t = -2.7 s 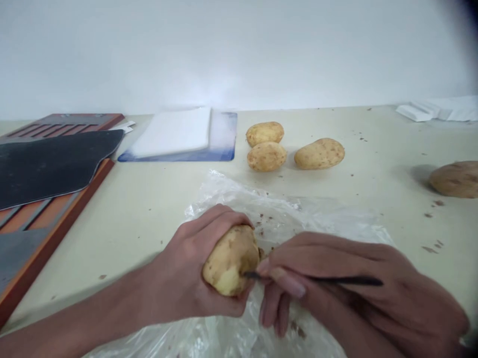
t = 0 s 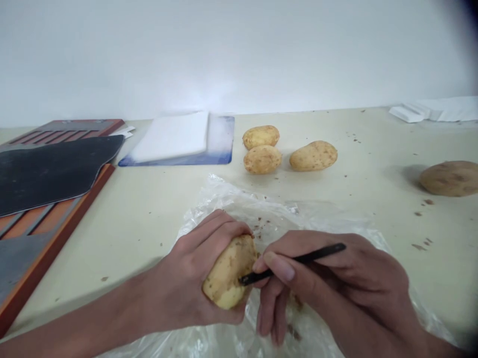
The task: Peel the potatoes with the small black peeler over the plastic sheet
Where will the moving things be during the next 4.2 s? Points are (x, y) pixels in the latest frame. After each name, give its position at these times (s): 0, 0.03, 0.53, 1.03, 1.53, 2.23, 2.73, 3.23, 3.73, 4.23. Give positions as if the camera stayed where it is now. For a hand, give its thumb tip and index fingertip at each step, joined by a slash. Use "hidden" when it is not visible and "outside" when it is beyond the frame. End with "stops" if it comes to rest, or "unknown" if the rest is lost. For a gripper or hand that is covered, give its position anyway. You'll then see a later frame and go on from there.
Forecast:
partly peeled yellow potato: (230, 271) (230, 272) (231, 275) (229, 272) (229, 272) (227, 245) (228, 247) (229, 245) (230, 248) (232, 252)
small black peeler: (294, 263) (296, 257) (300, 249) (291, 264) (296, 261) (299, 293) (302, 259) (300, 252) (298, 245) (305, 234)
left hand: (251, 297)/(262, 238) (250, 296)/(262, 237) (249, 296)/(262, 237) (247, 294)/(261, 239) (241, 297)/(258, 239) (245, 274)/(245, 226) (246, 265)/(245, 226) (246, 263)/(244, 228) (247, 267)/(243, 229) (244, 270)/(243, 227)
right hand: (272, 264)/(256, 286) (274, 258)/(259, 276) (275, 251)/(266, 269) (276, 264)/(260, 289) (278, 260)/(263, 278) (263, 291)/(254, 308) (229, 307)/(211, 274) unknown

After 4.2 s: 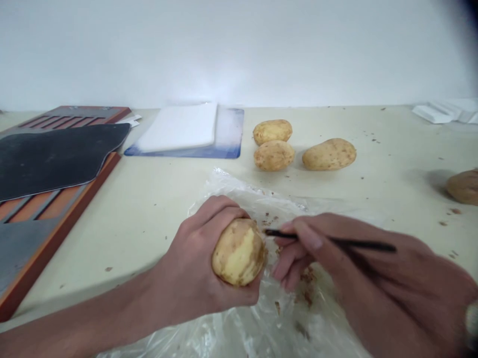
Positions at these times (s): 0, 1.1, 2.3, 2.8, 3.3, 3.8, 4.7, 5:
partly peeled yellow potato: (239, 252) (238, 252) (231, 254) (230, 251) (232, 256) stops
small black peeler: (330, 241) (328, 274) (317, 230) (322, 245) (322, 230) (322, 236) (312, 262) (319, 230)
left hand: (251, 270)/(252, 226) (254, 271)/(253, 227) (244, 276)/(261, 232) (244, 276)/(260, 233) (244, 278)/(261, 232) (245, 282)/(263, 235) (245, 284)/(261, 239) (244, 282)/(264, 234)
right hand: (288, 247)/(280, 275) (279, 276)/(259, 279) (296, 233)/(282, 243) (292, 246)/(274, 249) (296, 232)/(282, 241) (299, 233)/(280, 242) (293, 253)/(270, 270) (297, 230)/(282, 236)

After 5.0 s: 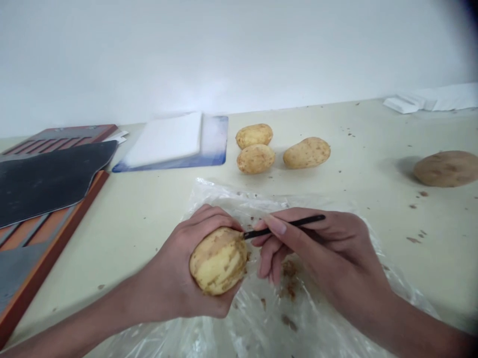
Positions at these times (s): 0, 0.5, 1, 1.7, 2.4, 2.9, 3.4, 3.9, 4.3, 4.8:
partly peeled yellow potato: (218, 261) (219, 259) (214, 281) (219, 284) (217, 255) (217, 254) (219, 252) (220, 252) (222, 253) (221, 258)
small black peeler: (285, 226) (300, 236) (318, 250) (317, 232) (316, 224) (272, 281) (286, 268) (284, 252) (279, 242) (281, 230)
left hand: (234, 283)/(247, 235) (233, 282)/(245, 235) (234, 288)/(257, 222) (235, 284)/(266, 230) (236, 268)/(245, 209) (241, 287)/(244, 228) (240, 280)/(243, 227) (240, 276)/(244, 229) stops
right hand: (267, 228)/(253, 235) (276, 236)/(259, 242) (293, 253)/(277, 244) (292, 232)/(279, 225) (298, 221)/(284, 238) (257, 288)/(234, 292) (261, 276)/(236, 289) (257, 258)/(239, 272) (258, 244)/(244, 265) (261, 238)/(247, 259)

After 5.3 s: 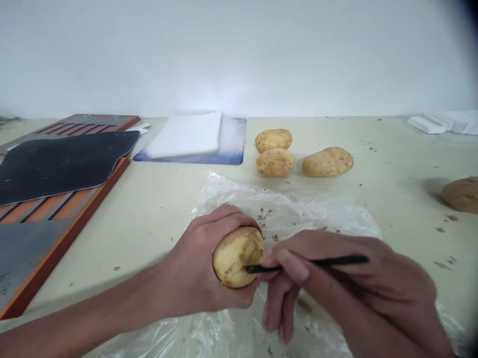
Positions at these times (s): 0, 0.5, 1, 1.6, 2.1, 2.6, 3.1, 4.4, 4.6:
partly peeled yellow potato: (238, 257) (237, 258) (239, 262) (238, 258) (240, 259) (240, 260) (239, 258) (236, 267) (237, 265)
small black peeler: (307, 265) (300, 250) (307, 228) (326, 245) (309, 292) (301, 286) (311, 242) (318, 240) (304, 260)
left hand: (255, 282)/(264, 236) (253, 280)/(265, 236) (254, 281)/(267, 234) (254, 280)/(265, 235) (256, 292)/(265, 235) (257, 291)/(264, 237) (255, 284)/(266, 236) (252, 304)/(280, 223) (255, 304)/(280, 221)
right hand: (283, 249)/(266, 265) (285, 252)/(267, 260) (288, 236)/(274, 246) (297, 246)/(280, 262) (277, 274)/(266, 305) (266, 276)/(264, 319) (281, 248)/(272, 265) (295, 242)/(281, 260) (290, 256)/(273, 277)

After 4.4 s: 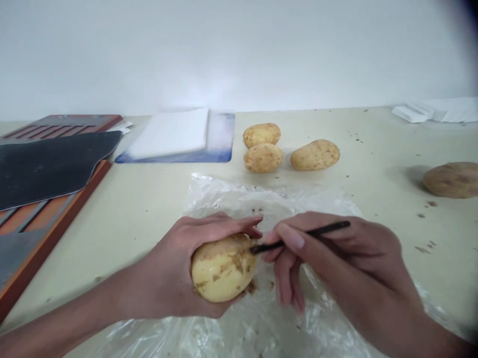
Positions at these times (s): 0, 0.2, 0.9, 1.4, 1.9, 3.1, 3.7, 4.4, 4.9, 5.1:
small black peeler: (301, 237) (287, 258) (294, 254) (297, 248) (288, 247) (343, 274) (348, 253) (358, 245) (348, 254) (343, 252)
left hand: (242, 303)/(267, 221) (244, 303)/(266, 218) (239, 306)/(264, 220) (239, 314)/(261, 223) (244, 327)/(263, 219) (239, 288)/(269, 230) (241, 279)/(274, 231) (241, 270)/(258, 208) (243, 275)/(261, 214) (241, 278)/(270, 226)
right hand: (278, 241)/(264, 259) (272, 255)/(256, 279) (276, 241)/(260, 265) (279, 249)/(263, 278) (276, 245)/(259, 269) (299, 265)/(288, 255) (318, 243)/(300, 238) (321, 230)/(298, 229) (318, 242)/(296, 238) (315, 242)/(295, 238)

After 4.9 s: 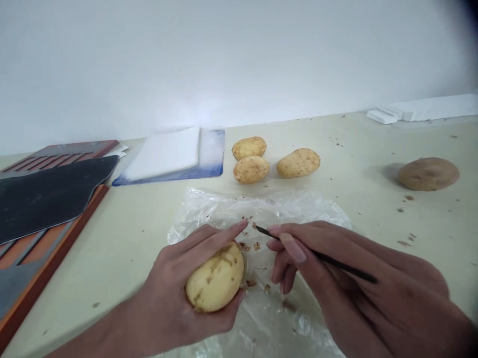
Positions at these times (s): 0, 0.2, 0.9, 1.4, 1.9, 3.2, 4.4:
partly peeled yellow potato: (215, 276) (217, 286) (215, 273) (208, 262) (210, 270) (210, 265) (221, 256)
small black peeler: (315, 254) (311, 253) (303, 244) (301, 243) (297, 240) (296, 202) hidden
left hand: (237, 286)/(246, 225) (235, 290)/(254, 235) (239, 310)/(234, 215) (206, 308)/(232, 227) (217, 341)/(234, 241) (218, 320)/(232, 239) unknown
right hand: (293, 246)/(272, 244) (290, 246)/(270, 245) (284, 240)/(269, 247) (284, 243)/(273, 249) (281, 239)/(267, 249) (289, 198)/(280, 215) unknown

